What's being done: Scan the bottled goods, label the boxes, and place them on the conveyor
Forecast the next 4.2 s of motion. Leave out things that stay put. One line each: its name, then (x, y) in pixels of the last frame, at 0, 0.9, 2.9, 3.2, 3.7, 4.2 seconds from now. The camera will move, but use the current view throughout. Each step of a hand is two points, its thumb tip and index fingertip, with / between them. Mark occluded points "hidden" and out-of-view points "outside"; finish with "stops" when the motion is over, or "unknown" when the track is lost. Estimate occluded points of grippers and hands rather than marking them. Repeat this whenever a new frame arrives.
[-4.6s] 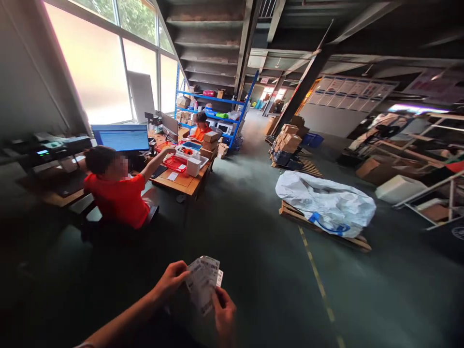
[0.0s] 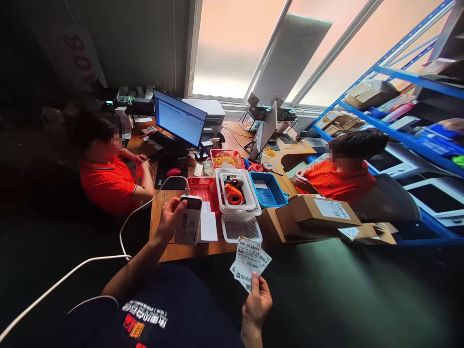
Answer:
bunch of printed shipping labels: (249, 264) (236, 252) (195, 244) (175, 229) (188, 233) (189, 233)
white power bank with cable: (188, 220) (173, 260) hidden (152, 249) (163, 245) (165, 244)
left hand: (186, 200)/(183, 207) (176, 236)/(178, 230) unknown
right hand: (254, 272)/(252, 275) (242, 260)/(240, 261) (200, 250)/(201, 251) (177, 235)/(177, 235) (188, 238)/(187, 242) (192, 237)/(192, 242)

